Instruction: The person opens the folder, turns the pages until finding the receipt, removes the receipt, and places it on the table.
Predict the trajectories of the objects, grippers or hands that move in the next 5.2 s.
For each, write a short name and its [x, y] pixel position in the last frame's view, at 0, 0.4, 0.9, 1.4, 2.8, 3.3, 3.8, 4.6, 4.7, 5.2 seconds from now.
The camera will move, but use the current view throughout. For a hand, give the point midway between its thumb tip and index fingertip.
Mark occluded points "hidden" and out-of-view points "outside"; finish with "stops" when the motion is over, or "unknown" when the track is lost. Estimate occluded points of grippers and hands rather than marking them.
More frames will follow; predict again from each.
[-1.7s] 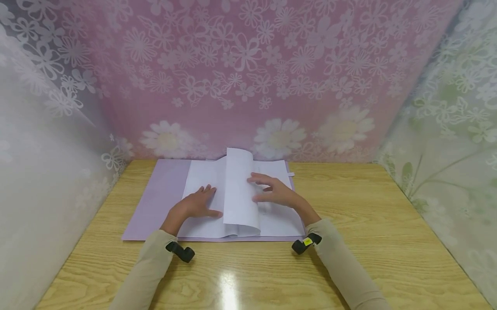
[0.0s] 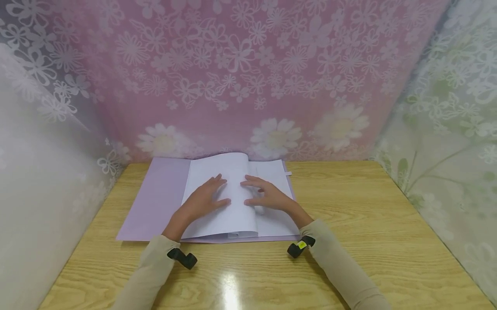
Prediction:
white printed page: [232, 194] [231, 194] [228, 195] [223, 195] hidden [209, 198] stops
white printed page: [272, 204] [272, 204] [272, 204] [272, 204] [272, 204] [272, 204] [272, 204] [260, 199] stops
right hand: [249, 193] [247, 192] [245, 193] [243, 193] [263, 175] [274, 169] [284, 166] stops

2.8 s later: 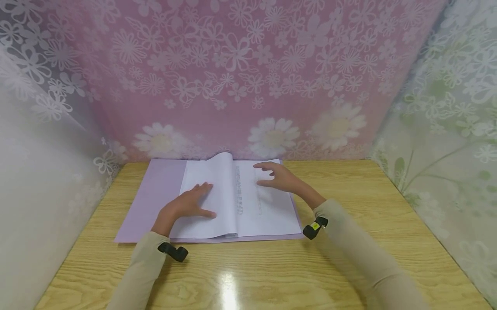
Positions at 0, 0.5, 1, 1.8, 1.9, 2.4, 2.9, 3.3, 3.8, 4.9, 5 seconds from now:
right hand: [261, 175] [272, 169] [282, 165] [283, 167] [283, 168] [283, 168] [284, 165] [284, 164] [285, 163] [280, 180] [277, 181]

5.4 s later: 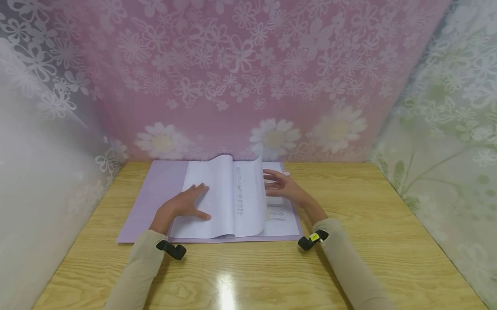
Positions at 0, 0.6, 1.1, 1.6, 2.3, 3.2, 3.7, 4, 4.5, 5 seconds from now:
white printed page: [251, 195] [248, 192] [243, 190] [233, 191] [228, 192] [216, 194] [213, 194] [212, 194] [210, 195] [208, 197]
yellow paper receipt: [269, 212] [269, 212] [269, 212] [269, 212] [269, 212] [269, 212] [269, 212] [269, 212] [255, 200] [256, 198]
right hand: [269, 181] [261, 181] [255, 183] [252, 186] [250, 186] [254, 178] [258, 177] stops

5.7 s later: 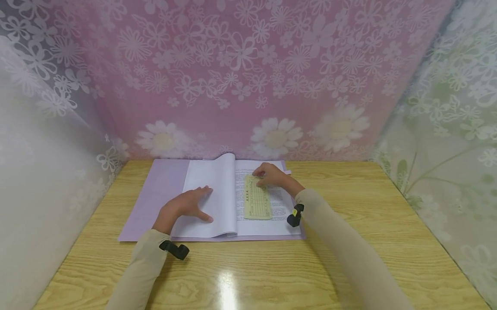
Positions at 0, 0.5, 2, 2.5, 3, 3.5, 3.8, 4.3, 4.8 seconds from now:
yellow paper receipt: [257, 197] [258, 197] [264, 198] [278, 186] [301, 177] [316, 180] [319, 182] stops
right hand: [260, 180] [259, 180] [274, 174] [298, 166] [326, 165] [341, 170] [345, 173] [347, 179] [347, 183]

